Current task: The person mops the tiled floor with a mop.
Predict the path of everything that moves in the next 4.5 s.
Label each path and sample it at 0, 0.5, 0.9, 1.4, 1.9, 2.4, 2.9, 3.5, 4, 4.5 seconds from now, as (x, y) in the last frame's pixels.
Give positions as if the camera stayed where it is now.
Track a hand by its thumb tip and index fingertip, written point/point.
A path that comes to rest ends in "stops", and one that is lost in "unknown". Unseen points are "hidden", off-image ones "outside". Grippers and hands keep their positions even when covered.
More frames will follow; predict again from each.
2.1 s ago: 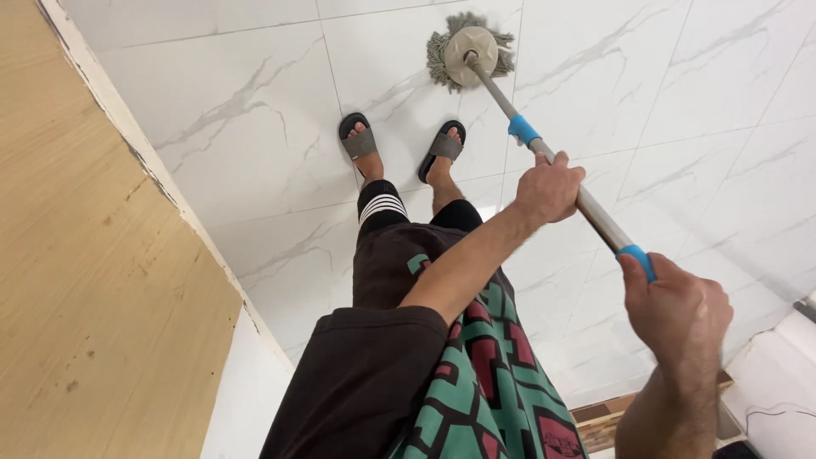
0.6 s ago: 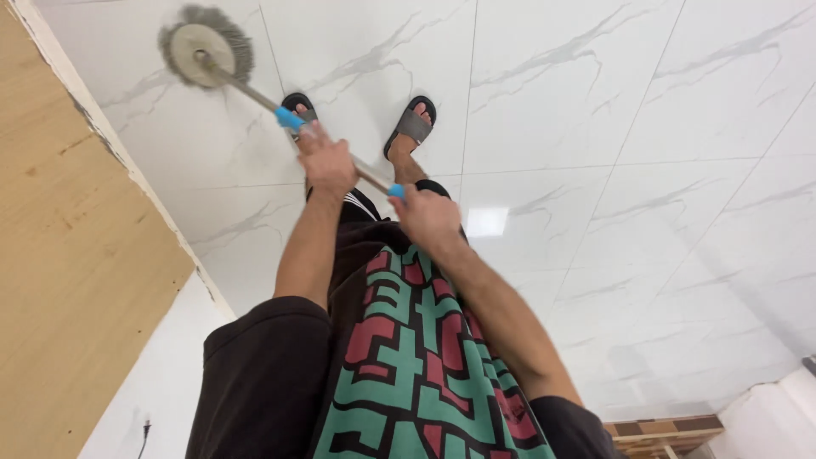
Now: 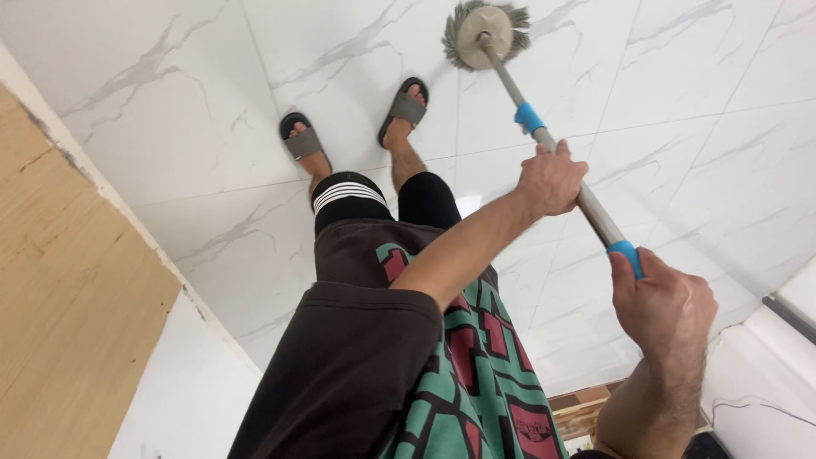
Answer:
spin mop with metal handle and blue fittings: (529, 120) (138, 160) (393, 158) (235, 163) (380, 151) (359, 148) (329, 145) (192, 168) (288, 177) (517, 160)
left hand: (565, 196)/(567, 178) (251, 183)/(231, 164) (462, 224)/(460, 199) (327, 198)/(320, 188) (457, 205)/(447, 185) (430, 203)/(425, 184) (416, 200)/(408, 176) (282, 182)/(273, 169) (370, 199)/(357, 179) (554, 218)/(551, 208)
right hand: (610, 254)/(626, 271) (272, 217)/(296, 214) (474, 288)/(493, 293) (356, 252)/(370, 248) (504, 253)/(520, 252) (469, 258)/(478, 254) (446, 258)/(469, 260) (312, 231)/(337, 229) (407, 233)/(425, 229) (595, 261)/(605, 264)

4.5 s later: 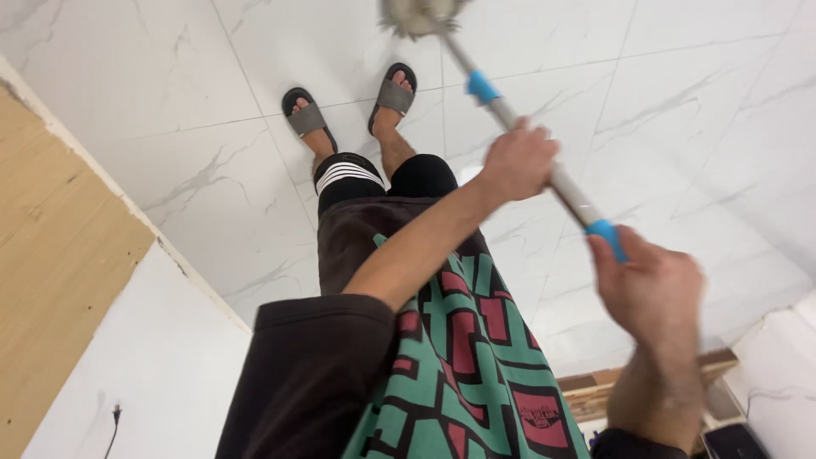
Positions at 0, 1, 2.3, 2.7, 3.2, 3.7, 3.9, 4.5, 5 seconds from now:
spin mop with metal handle and blue fittings: (482, 89) (385, 134) (129, 120) (368, 123) (320, 133) (428, 96) (480, 78) (134, 63) (356, 0)
left hand: (540, 175)/(537, 161) (451, 206)/(449, 183) (234, 146)/(223, 133) (447, 191)/(449, 174) (392, 187)/(388, 172) (500, 170)/(496, 152) (535, 165)/(539, 150) (264, 127)/(258, 111) (436, 121)/(441, 101)
right hand: (588, 234)/(605, 239) (460, 269)/(480, 275) (255, 196)/(280, 197) (480, 243)/(500, 244) (422, 232)/(440, 236) (548, 224)/(569, 233) (574, 245)/(596, 249) (284, 148)/(308, 149) (435, 187)/(457, 187)

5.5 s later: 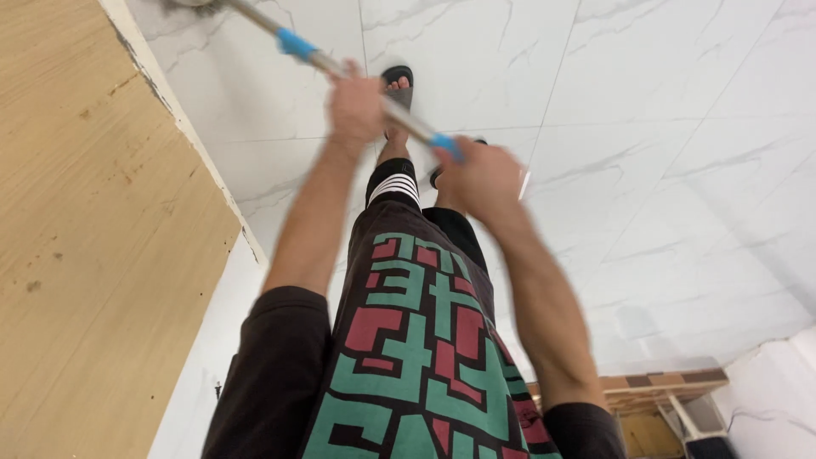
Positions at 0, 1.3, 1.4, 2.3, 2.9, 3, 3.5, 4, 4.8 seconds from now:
spin mop with metal handle and blue fittings: (296, 46) (407, 165) (526, 177) (488, 200) (409, 208) (339, 204) (502, 223) (322, 204) (571, 225)
left hand: (391, 100)/(384, 87) (468, 194)/(462, 177) (592, 226)/(586, 204) (542, 246)/(538, 230) (460, 241)/(458, 236) (399, 230)/(394, 217) (544, 280)/(544, 266) (382, 228)/(373, 209) (595, 284)/(593, 270)
right hand: (444, 154)/(460, 164) (521, 240)/(531, 241) (641, 289)/(658, 290) (588, 304)/(594, 306) (497, 297)/(509, 305) (434, 271)/(449, 277) (575, 352)/(588, 363) (415, 275)/(428, 271) (630, 353)/(638, 358)

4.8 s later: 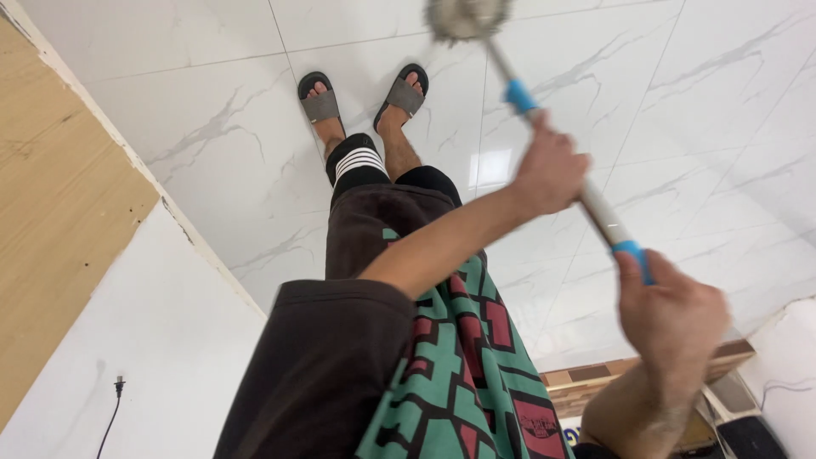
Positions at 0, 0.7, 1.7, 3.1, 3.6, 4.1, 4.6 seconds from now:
spin mop with metal handle and blue fittings: (520, 98) (513, 75) (348, 26) outside outside outside outside
left hand: (567, 185)/(562, 169) (572, 164)/(569, 145) (456, 109)/(449, 92) (549, 96)/(545, 80) (469, 65)/(464, 58) (500, 58)/(499, 46) (358, 16)/(359, 9)
right hand: (618, 250)/(632, 259) (633, 221)/(651, 235) (494, 164)/(522, 177) (632, 131)/(650, 160) (550, 97)/(569, 122) (578, 62)/(599, 78) (417, 7)/(453, 42)

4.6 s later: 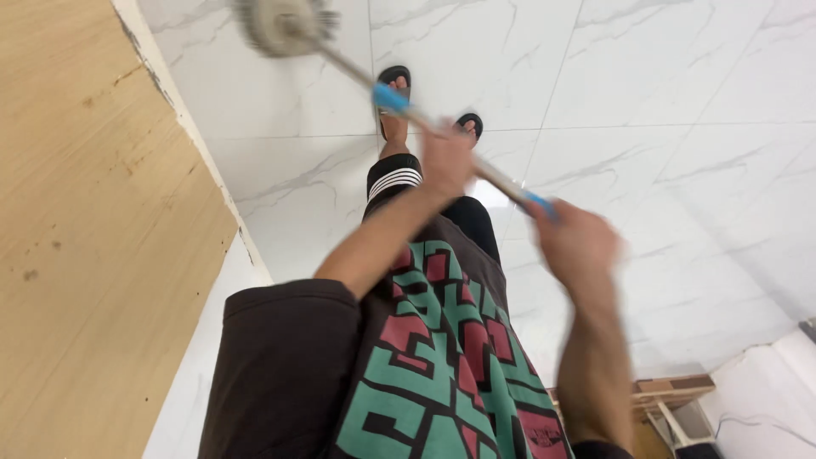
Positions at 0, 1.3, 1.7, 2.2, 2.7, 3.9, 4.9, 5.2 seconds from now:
spin mop with metal handle and blue fittings: (390, 99) (577, 59) (272, 18) (637, 30) (470, 32) (487, 67) (378, 112) (290, 104)
left hand: (469, 161)/(467, 153) (643, 153)/(641, 146) (369, 95)/(363, 80) (663, 130)/(669, 119) (498, 142)/(498, 113) (537, 161)/(534, 145) (457, 182)/(448, 171) (378, 158)/(366, 136)
right hand: (534, 207)/(549, 221) (714, 243)/(730, 248) (414, 128)/(433, 135) (713, 211)/(713, 224) (554, 201)/(559, 201) (635, 224)/(648, 223) (516, 234)/(529, 246) (435, 193)/(453, 196)

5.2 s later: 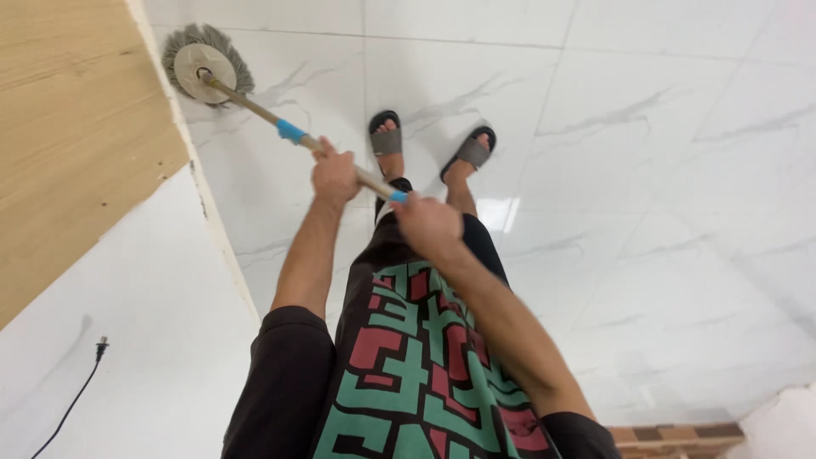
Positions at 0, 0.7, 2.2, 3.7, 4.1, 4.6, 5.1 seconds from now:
spin mop with metal handle and blue fittings: (291, 131) (533, 148) (386, 122) (598, 195) (413, 177) (563, 214) (285, 169)
left hand: (365, 180)/(357, 162) (560, 218)/(555, 200) (469, 187)/(463, 172) (628, 261)/(629, 246) (465, 219)/(459, 202) (595, 278)/(598, 266) (357, 201)/(349, 191)
right hand: (402, 205)/(420, 209) (632, 264)/(638, 284) (509, 241)/(526, 256) (698, 320)/(705, 332) (522, 255)/(531, 264) (639, 344)/(646, 353) (387, 237)/(400, 240)

